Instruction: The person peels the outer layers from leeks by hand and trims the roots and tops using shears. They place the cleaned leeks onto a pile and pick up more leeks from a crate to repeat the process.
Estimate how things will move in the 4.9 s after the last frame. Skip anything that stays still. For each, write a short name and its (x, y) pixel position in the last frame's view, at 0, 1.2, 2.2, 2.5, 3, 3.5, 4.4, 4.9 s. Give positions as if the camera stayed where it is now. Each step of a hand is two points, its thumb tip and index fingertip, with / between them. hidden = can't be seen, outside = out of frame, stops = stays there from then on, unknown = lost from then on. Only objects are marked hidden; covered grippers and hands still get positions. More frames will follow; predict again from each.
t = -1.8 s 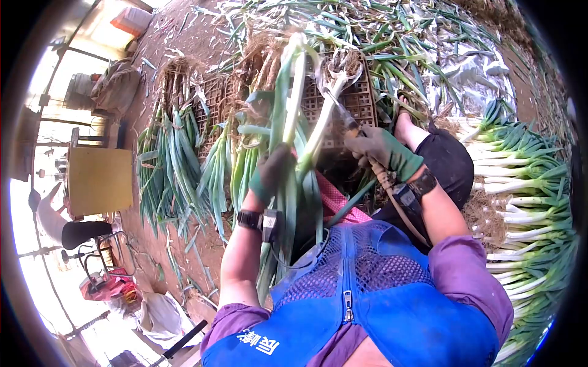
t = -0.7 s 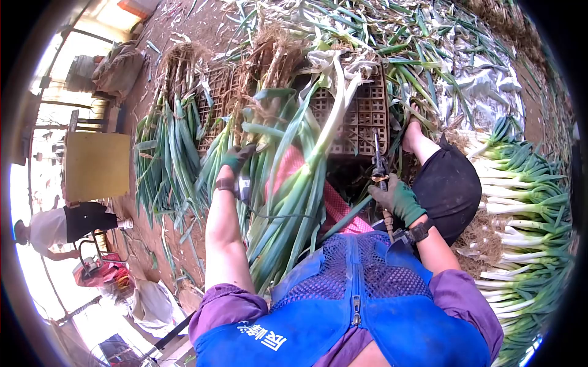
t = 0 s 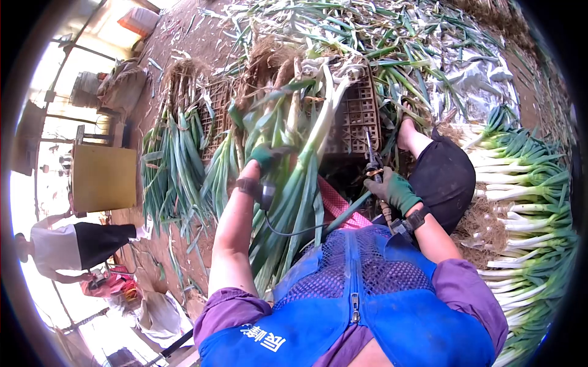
metal trimming tool with hose: (373, 165) (335, 173) (312, 109) (314, 101) (327, 108) (383, 151) (369, 154) (369, 154)
bunch of leeks: (306, 161) (306, 161) (306, 161) (306, 161) (306, 161) (306, 161) (315, 141) (300, 158)
single leek: (268, 142) (277, 135) (281, 143) (283, 138) (283, 136) (268, 147) hidden hidden
left hand: (292, 148)/(288, 150) (283, 136)/(267, 122) (284, 149)/(286, 148) (291, 149)/(285, 152) (284, 145)/(284, 153) (240, 62)/(208, 54) (324, 149)/(310, 134) (305, 161)/(305, 155)
right hand: (367, 181)/(383, 175) (332, 191)/(345, 181) (309, 125)/(320, 129) (308, 111)/(322, 119) (322, 123)/(331, 126) (373, 155)/(381, 154) (336, 139)/(333, 137) (329, 116)/(313, 131)

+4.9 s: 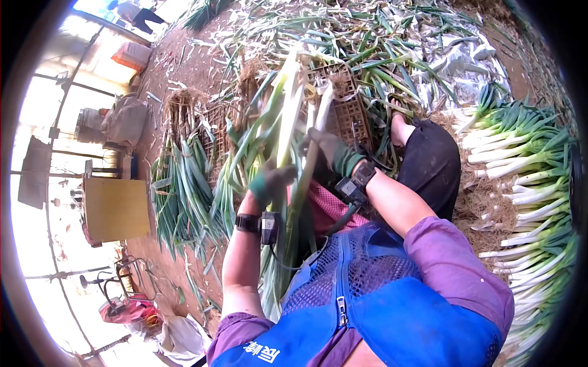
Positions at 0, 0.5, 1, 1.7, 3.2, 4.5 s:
bunch of leeks: (287, 163) (272, 148) (247, 144) (280, 185) (284, 184) (271, 200)
left hand: (295, 167)/(296, 163) (280, 149)/(278, 149) (255, 135)/(254, 134) (267, 183)/(283, 152) (304, 193)/(289, 172) (273, 226)/(293, 199)
right hand: (313, 123)/(301, 139) (304, 130)/(306, 130) (324, 115)/(321, 123) (336, 78)/(326, 61) (345, 70)/(343, 69) (383, 79)/(372, 70)

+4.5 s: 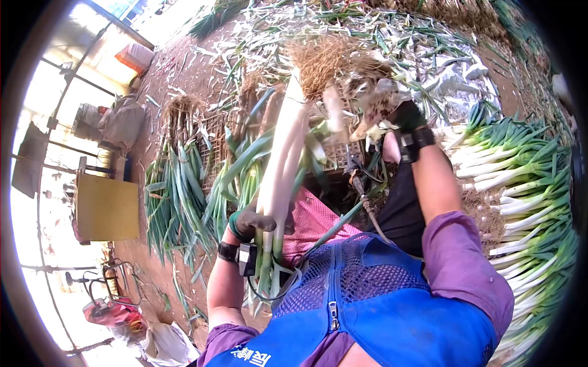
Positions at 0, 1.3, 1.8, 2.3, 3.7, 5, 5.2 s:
bunch of leeks: (274, 197) (146, 202) (119, 255) (97, 277) (118, 286) (179, 178) (288, 169)
left hand: (271, 226)/(290, 203) (105, 199)/(127, 159) (69, 289)/(67, 224) unknown
right hand: (377, 96)/(368, 88) (316, 33)/(320, 9) (237, 222)/(235, 216) (296, 53)/(294, 27) (225, 251)/(218, 240) (225, 130)/(164, 120) (291, 135)/(259, 122)

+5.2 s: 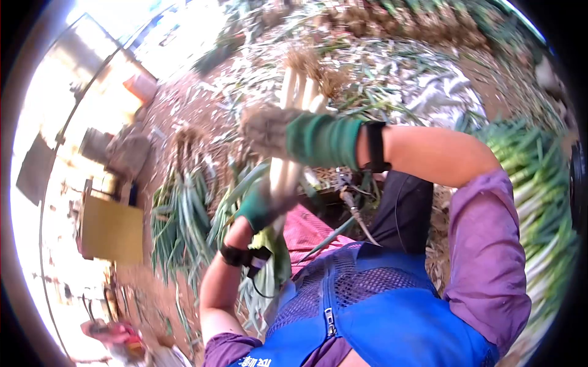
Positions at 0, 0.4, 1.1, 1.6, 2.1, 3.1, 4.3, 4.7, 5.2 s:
metal trimming tool with hose: (345, 188) (345, 188) (345, 188) (345, 191) (346, 193) (322, 195) (325, 191) (344, 181) (340, 188)
bunch of leeks: (283, 183) (368, 184) hidden (544, 273) (537, 276) (532, 249) (532, 249) hidden hidden
left hand: (295, 202)/(283, 178) (338, 226)/(330, 186) (487, 113)/(497, 83) (361, 170)/(358, 152) (349, 194)/(347, 199) (315, 197)/(315, 205) (327, 191)/(328, 194) (351, 185)/(353, 182) (272, 180)/(257, 160)
right hand: (282, 147)/(258, 138) (365, 187)/(362, 183) unknown

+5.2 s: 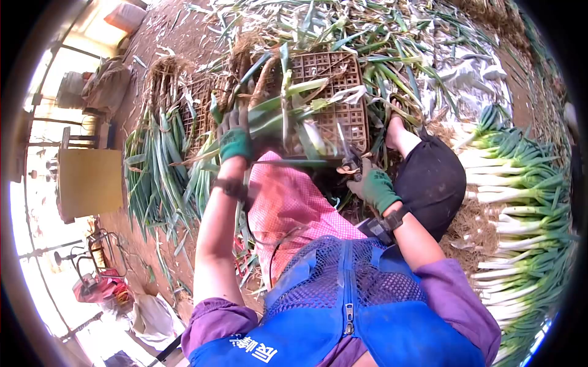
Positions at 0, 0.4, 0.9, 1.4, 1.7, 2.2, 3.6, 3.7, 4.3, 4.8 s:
metal trimming tool with hose: (351, 161) (351, 154) (348, 151) (350, 156) (360, 161) (349, 203) (312, 111) (313, 114) (352, 162) (348, 168)
thick leek: (253, 108) (253, 108) (254, 110) (243, 115) (312, 156) (311, 167) (275, 154) (278, 160) (296, 183) (296, 183)
loose leek leaves: (280, 106) (289, 98) (324, 36) hidden hidden hidden hidden hidden hidden hidden
left hand: (266, 139)/(247, 110) (258, 104)/(252, 104) (259, 112)/(245, 101) (258, 106)/(247, 109) (313, 155)/(305, 155) (308, 166)/(316, 161) (263, 157)/(273, 156) (268, 166)/(278, 168) (221, 158)/(218, 158) (217, 160)/(215, 159)
right hand: (352, 182)/(367, 159) (349, 178)/(365, 153) (347, 177)/(364, 153) (347, 177)/(366, 152) (356, 179)/(364, 167) (354, 227)/(357, 206) (315, 131)/(324, 123) (316, 133)/(326, 127) (348, 186)/(355, 168) (350, 193)/(360, 178)

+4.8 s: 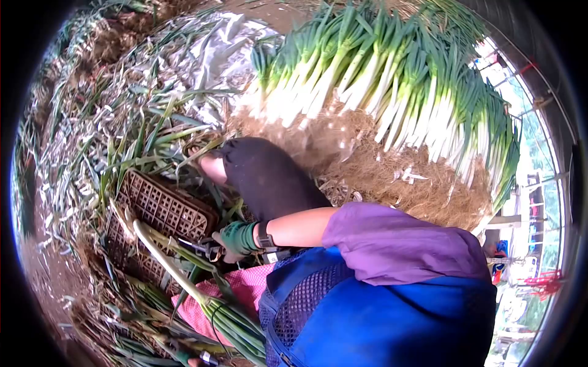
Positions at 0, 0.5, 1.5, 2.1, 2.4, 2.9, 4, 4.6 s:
metal trimming tool with hose: (208, 249) (210, 244) (212, 286) (191, 256) (176, 239) (206, 254) (216, 236) (217, 235)
thick leek: (202, 299) (202, 299) (202, 299) (189, 279) (196, 266) (196, 274) (213, 269) (213, 269)
single leek: hidden (152, 299) (171, 288) (181, 291) (185, 282) (186, 288) (200, 291) (200, 291)
single leek: hidden hidden hidden hidden hidden (147, 330) (151, 324) (131, 331)
left hand: (168, 334)/(168, 334) (131, 277)/(134, 278) (177, 285)/(174, 281) (189, 281)/(187, 280) (200, 273)/(199, 275) (184, 277)/(192, 277) (157, 330)/(144, 332) (141, 332)/(135, 326)
right hand: (229, 259)/(222, 240) (232, 258)/(225, 239) (232, 297)/(224, 279) (204, 271)/(205, 255) (190, 253)/(195, 243) (220, 266)/(222, 256) (227, 255)/(225, 229) (227, 253)/(225, 229)

